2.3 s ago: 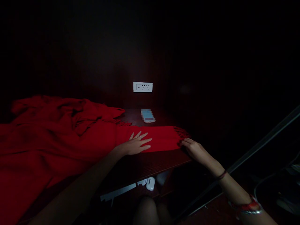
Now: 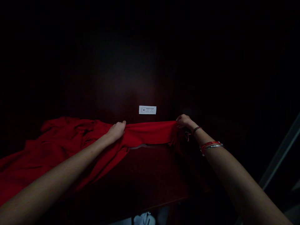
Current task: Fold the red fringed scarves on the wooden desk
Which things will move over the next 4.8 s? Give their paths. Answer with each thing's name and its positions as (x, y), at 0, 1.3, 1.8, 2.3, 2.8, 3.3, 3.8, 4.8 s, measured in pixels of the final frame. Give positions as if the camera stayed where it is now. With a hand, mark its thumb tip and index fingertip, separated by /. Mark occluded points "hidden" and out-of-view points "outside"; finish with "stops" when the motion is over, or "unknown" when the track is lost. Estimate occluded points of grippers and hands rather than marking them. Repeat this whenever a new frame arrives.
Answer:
red fringed scarf: (105, 153) (97, 161) (100, 163) (100, 163) (100, 163) (100, 163) (100, 163) (92, 161)
left hand: (121, 129)/(125, 126) (120, 185)/(137, 181) (152, 162)/(149, 153) (147, 160)/(145, 150) (148, 165)/(148, 154) (146, 168)/(148, 158) (145, 166)/(147, 157) (120, 182)/(132, 174)
right hand: (177, 123)/(175, 122) (194, 164)/(190, 166) (160, 157)/(160, 149) (170, 149)/(171, 145) (160, 157)/(160, 150) (162, 155)/(162, 149) (162, 160)/(161, 151) (141, 180)/(139, 178)

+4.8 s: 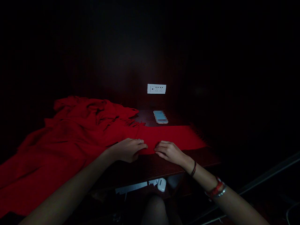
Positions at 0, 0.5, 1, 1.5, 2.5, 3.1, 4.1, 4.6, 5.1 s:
left hand: (138, 154)/(147, 149) (137, 152)/(149, 149) (141, 150)/(144, 150) (143, 154)/(144, 155) (148, 149)/(151, 142) (149, 151)/(151, 144) (149, 153)/(147, 156) (149, 142)/(151, 143) (152, 142)/(152, 135)
right hand: (157, 153)/(154, 152) (155, 157)/(153, 150) (158, 149)/(157, 151) (160, 152)/(157, 152) (160, 153)/(159, 154) (158, 152)/(156, 153) (160, 153)/(158, 154) (165, 154)/(160, 155) (158, 143)/(157, 134)

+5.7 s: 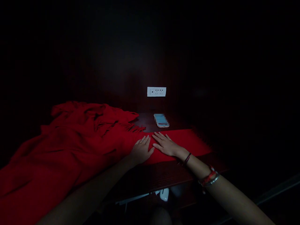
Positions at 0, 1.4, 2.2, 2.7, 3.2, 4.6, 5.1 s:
right hand: (155, 145)/(153, 135) (164, 145)/(161, 137) (155, 144)/(153, 136) (155, 143)/(154, 136) unknown

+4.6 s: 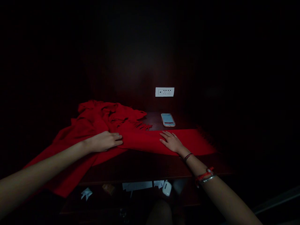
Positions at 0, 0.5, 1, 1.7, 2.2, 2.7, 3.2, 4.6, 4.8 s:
right hand: (160, 140)/(160, 134) (161, 139)/(160, 135) (165, 157)/(161, 152) (169, 154)/(167, 154) (178, 158)/(172, 157) (173, 157)/(169, 156) (171, 156)/(168, 154) (165, 156)/(164, 156) (164, 156)/(162, 156)

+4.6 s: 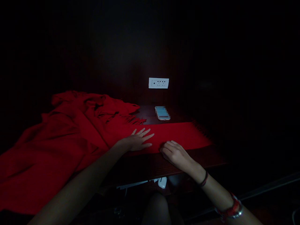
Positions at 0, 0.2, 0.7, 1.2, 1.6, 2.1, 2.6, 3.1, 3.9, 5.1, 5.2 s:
right hand: (163, 152)/(162, 152) (162, 152)/(159, 152) (173, 156)/(166, 145) (184, 150)/(179, 139) (179, 152)/(173, 147) (173, 150)/(169, 147) (178, 148)/(176, 148) (181, 147)/(180, 149) (176, 152)/(172, 151) (174, 150)/(171, 149) (176, 150)/(174, 151)

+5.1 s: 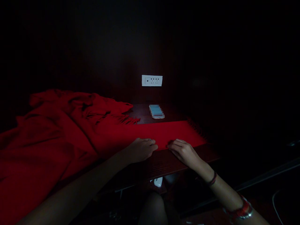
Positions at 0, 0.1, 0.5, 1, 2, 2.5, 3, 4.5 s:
red fringed scarf: (105, 136) (105, 135) (103, 136) (105, 136) (100, 139) (101, 140) (102, 140) (101, 136)
left hand: (152, 150)/(153, 150) (152, 150)/(154, 150) (157, 149)/(157, 151) (152, 149)/(153, 150) (142, 152)/(141, 152) (141, 152)/(139, 152) (136, 152)/(134, 150) (127, 148)/(124, 148)
right hand: (169, 149)/(166, 148) (170, 149)/(168, 149) (173, 148)/(170, 147) (186, 148)/(182, 146) (154, 152)/(152, 150) (150, 152)/(151, 153) (148, 150)/(149, 152) (139, 149)/(140, 150)

